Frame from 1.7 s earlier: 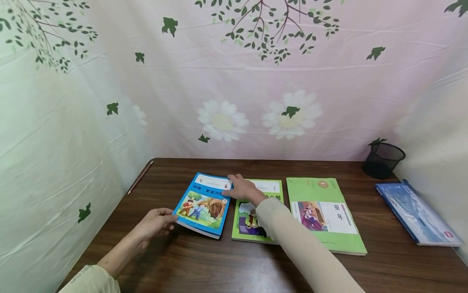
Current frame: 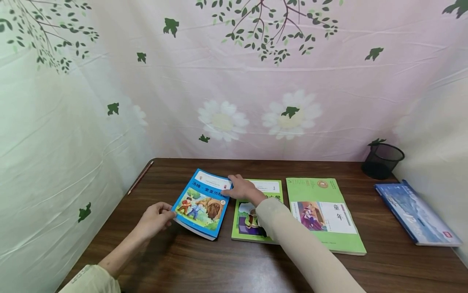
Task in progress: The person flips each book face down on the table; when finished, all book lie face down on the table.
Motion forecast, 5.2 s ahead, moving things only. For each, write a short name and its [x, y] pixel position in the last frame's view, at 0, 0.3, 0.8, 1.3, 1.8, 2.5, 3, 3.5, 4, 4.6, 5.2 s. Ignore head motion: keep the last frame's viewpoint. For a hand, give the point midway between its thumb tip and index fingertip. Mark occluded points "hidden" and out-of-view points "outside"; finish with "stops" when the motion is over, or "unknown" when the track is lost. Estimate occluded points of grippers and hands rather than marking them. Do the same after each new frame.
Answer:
left hand: [175, 214] [175, 213] [173, 213] [172, 212] [175, 209] [178, 210] [175, 208] [178, 209] [181, 211] [184, 212] [189, 217]

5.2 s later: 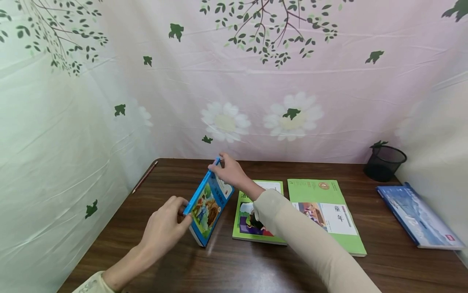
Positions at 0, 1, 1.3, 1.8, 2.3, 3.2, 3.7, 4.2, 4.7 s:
left hand: [192, 214] [198, 220] [200, 221] [204, 223] [209, 222] [208, 214] [196, 217] [199, 221] [200, 221]
right hand: [217, 159] [216, 161] [217, 162] [220, 161] [223, 162] [227, 164] [228, 164] [226, 164] [222, 163]

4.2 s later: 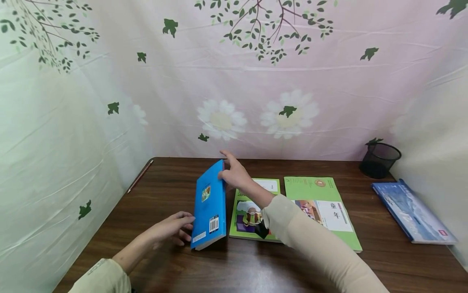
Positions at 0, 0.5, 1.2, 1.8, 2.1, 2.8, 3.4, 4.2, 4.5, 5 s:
blue paperback book: [209, 205] [208, 204] [206, 200] [205, 198] [204, 196] [203, 196] [201, 196] [202, 198] stops
left hand: [195, 220] [196, 220] [197, 222] [195, 223] [192, 225] [184, 222] [182, 219] stops

